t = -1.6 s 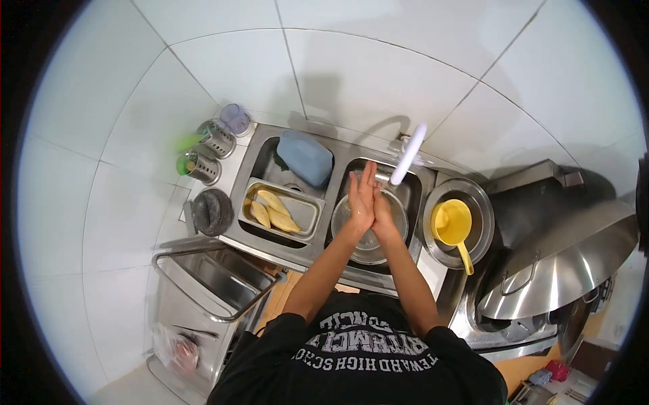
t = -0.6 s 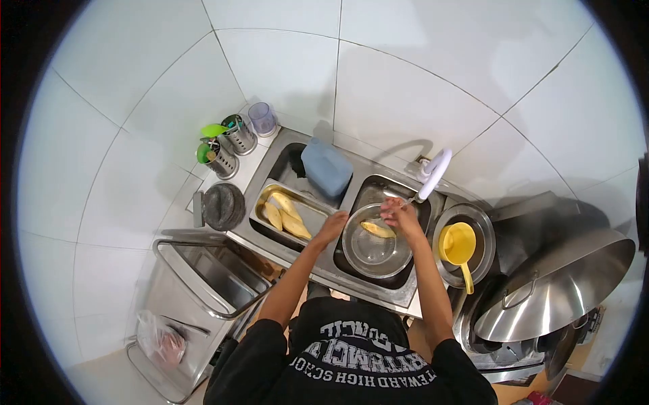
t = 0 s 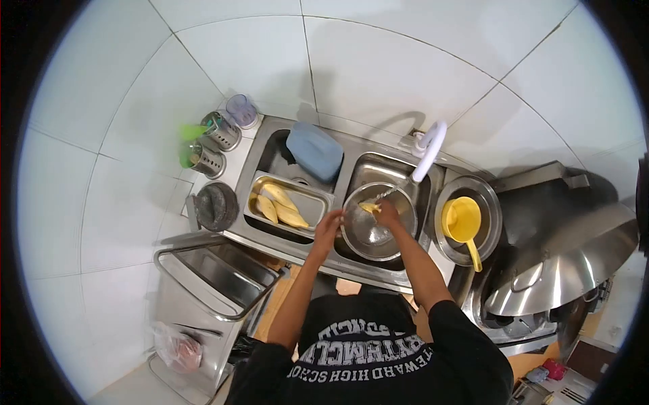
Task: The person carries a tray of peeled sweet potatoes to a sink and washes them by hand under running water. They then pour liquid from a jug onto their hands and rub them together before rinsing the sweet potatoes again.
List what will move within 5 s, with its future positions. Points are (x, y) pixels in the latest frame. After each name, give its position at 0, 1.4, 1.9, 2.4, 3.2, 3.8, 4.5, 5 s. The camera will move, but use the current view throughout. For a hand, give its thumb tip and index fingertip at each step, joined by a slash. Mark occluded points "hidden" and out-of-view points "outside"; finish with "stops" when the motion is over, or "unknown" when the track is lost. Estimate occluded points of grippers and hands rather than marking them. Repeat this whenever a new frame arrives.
dark green scouring pad: (288, 155) (288, 155) (288, 155) (280, 149) (268, 139) (274, 146) (281, 155) (281, 155)
left hand: (339, 216)/(342, 209) (397, 154)/(399, 160) (380, 200)/(384, 192) (290, 152)/(281, 148) (268, 141)/(263, 139) (381, 169)/(380, 164) (387, 179)/(395, 186) (395, 168)/(392, 163)
right hand: (373, 207)/(378, 198) (406, 169)/(394, 160) (403, 166)/(394, 164) (384, 232)/(382, 233) (359, 215)/(355, 215) (389, 175)/(379, 171) (403, 183)/(393, 178) (397, 182)/(388, 175)

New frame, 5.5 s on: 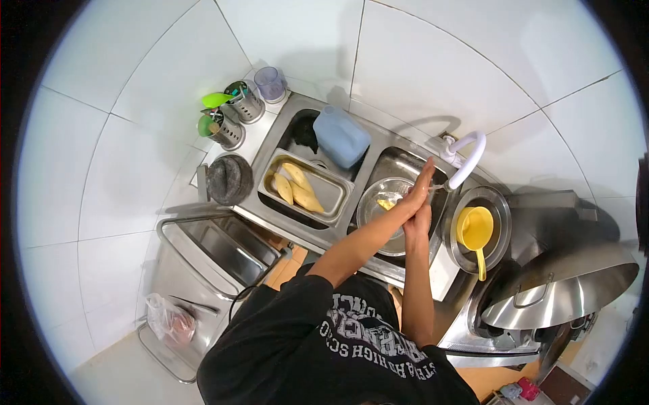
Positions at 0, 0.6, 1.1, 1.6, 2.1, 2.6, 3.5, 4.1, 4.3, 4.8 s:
light blue plastic jug: (342, 137) (342, 137) (338, 113) (367, 94) (386, 58) (327, 120) (398, 107) (411, 111) (413, 110) (417, 110)
left hand: (428, 160)/(430, 156) (377, 195)/(380, 186) (270, 153)/(277, 146) (279, 131)/(291, 117) (305, 122)/(321, 104) (248, 129)/(264, 106) (288, 126)/(302, 104) (302, 130)/(317, 111) (303, 126)/(319, 107) (308, 119)/(325, 103)
right hand: (424, 187)/(417, 180) (400, 158)/(404, 154) (345, 88)/(361, 82) (403, 27)/(411, 31) outside/(497, 2) (311, 108)/(314, 65) (321, 144)/(322, 132) (332, 140)/(335, 136) (332, 136)/(335, 133) (335, 128)/(338, 127)

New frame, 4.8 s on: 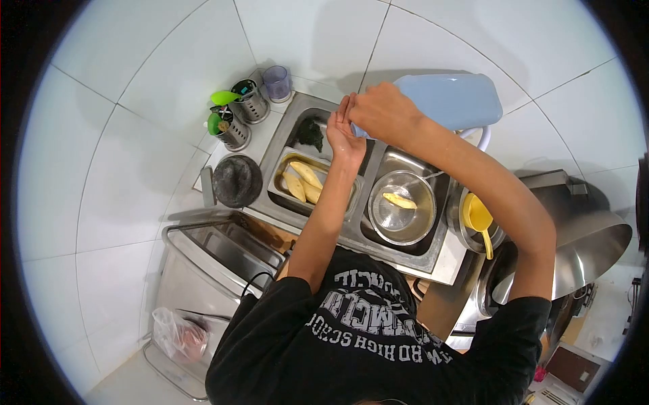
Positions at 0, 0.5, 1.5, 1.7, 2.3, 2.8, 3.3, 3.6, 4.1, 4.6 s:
light blue plastic jug: (436, 103) (436, 104) (351, 118) (343, 119) (343, 129) stops
left hand: (333, 112)/(348, 97) (335, 112)/(351, 98) (302, 105)/(314, 95) (303, 108)/(315, 98) (312, 113)/(306, 120) (349, 82)/(374, 91) (385, 133)/(391, 131) (402, 163)/(400, 158) (396, 177)/(401, 174) (429, 167)/(433, 163)
right hand: (372, 117)/(374, 116) (366, 119)/(369, 118) (355, 98)/(368, 90) (347, 104)/(359, 97) (354, 120)/(363, 112) (385, 155)/(388, 146) (391, 157)/(388, 150) (413, 158)/(400, 157) (422, 173)/(413, 168) (426, 173)/(410, 170)

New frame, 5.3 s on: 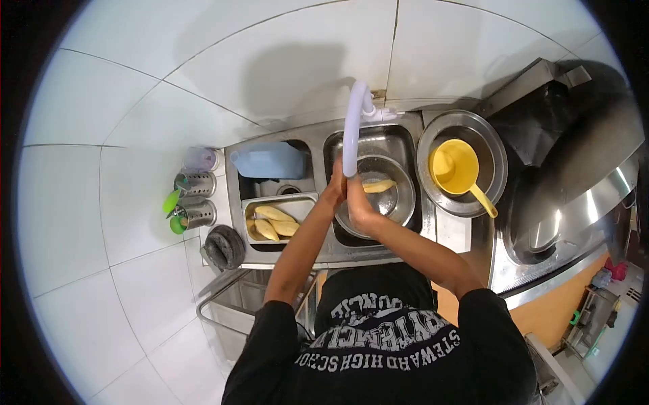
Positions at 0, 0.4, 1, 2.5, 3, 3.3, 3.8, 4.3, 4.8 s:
left hand: (357, 158)/(360, 156) (353, 159)/(356, 151) (347, 146)/(365, 158) (348, 146)/(354, 139) (350, 143)/(360, 134) (345, 146)/(353, 148) (332, 158)/(340, 168) (336, 141)/(346, 151) (359, 160)/(365, 154)
right hand: (368, 150)/(353, 153) (373, 146)/(357, 149) (352, 166)/(338, 177) (363, 139)/(343, 130) (362, 152)/(350, 147) (354, 160)/(354, 155) (363, 173)/(365, 165) (383, 168)/(380, 158) (368, 147)/(361, 149)

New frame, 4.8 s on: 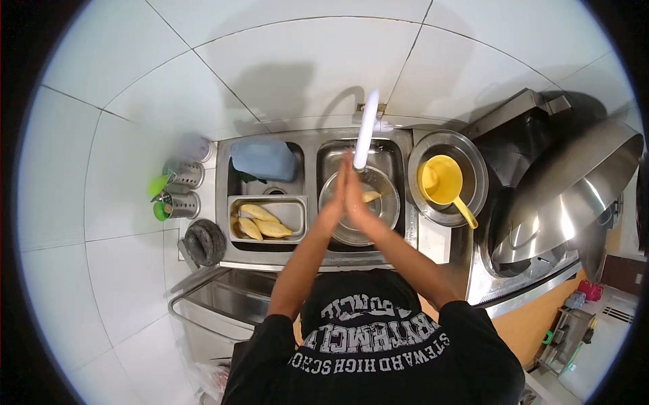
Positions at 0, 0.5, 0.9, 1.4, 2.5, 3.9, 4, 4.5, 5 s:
peeled yellow sweet potato: (370, 196) (370, 196) (353, 195) (371, 169) (361, 174) (362, 167) (367, 168) (354, 169) (352, 186)
left hand: (357, 164)/(360, 160) (337, 164)/(351, 158) (314, 212)/(317, 209) (363, 168)/(359, 164) (353, 171)/(357, 170) (359, 139)/(357, 156) (353, 137)/(354, 149) (339, 137)/(345, 150) (349, 130)/(347, 148)
right hand: (367, 152)/(358, 155) (356, 167)/(351, 163) (352, 201)/(354, 191) (361, 176)/(360, 174) (357, 184)/(359, 173) (346, 183)/(348, 179) (353, 174)/(355, 169) (342, 180)/(346, 171) (337, 201)/(341, 193)

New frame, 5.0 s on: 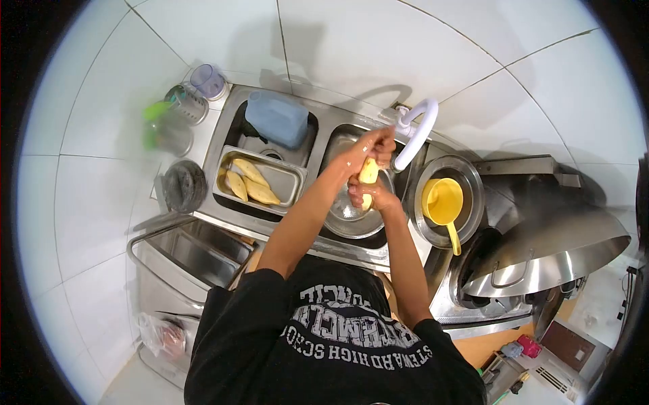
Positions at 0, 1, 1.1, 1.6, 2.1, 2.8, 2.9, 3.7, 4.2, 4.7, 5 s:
peeled yellow sweet potato: (368, 178) (371, 155) (376, 167) (374, 164) (379, 168) (379, 172) (383, 169) (339, 207) stops
peeled yellow sweet potato: (250, 171) (250, 171) (250, 171) (250, 171) (250, 171) (250, 171) (250, 171) (246, 163) (364, 166) (371, 170) (375, 162)
left hand: (393, 126)/(383, 141) (371, 175)/(370, 163) (374, 186)/(372, 181) (362, 172)/(357, 165) (371, 183)/(366, 172) (363, 186)/(356, 183) (367, 173)/(369, 177) (259, 163)/(229, 155) (368, 178)/(358, 158) (369, 140)/(362, 136) (370, 144)/(365, 131)
right hand: (353, 189)/(357, 182) (371, 164)/(375, 155) (368, 157)/(366, 158) (375, 134)/(376, 147) (379, 141)/(382, 153) (375, 167)/(381, 164) (376, 166)/(387, 162) (353, 209)/(359, 200) (372, 168)/(366, 161) (378, 135)/(365, 134) (377, 142)/(364, 141)

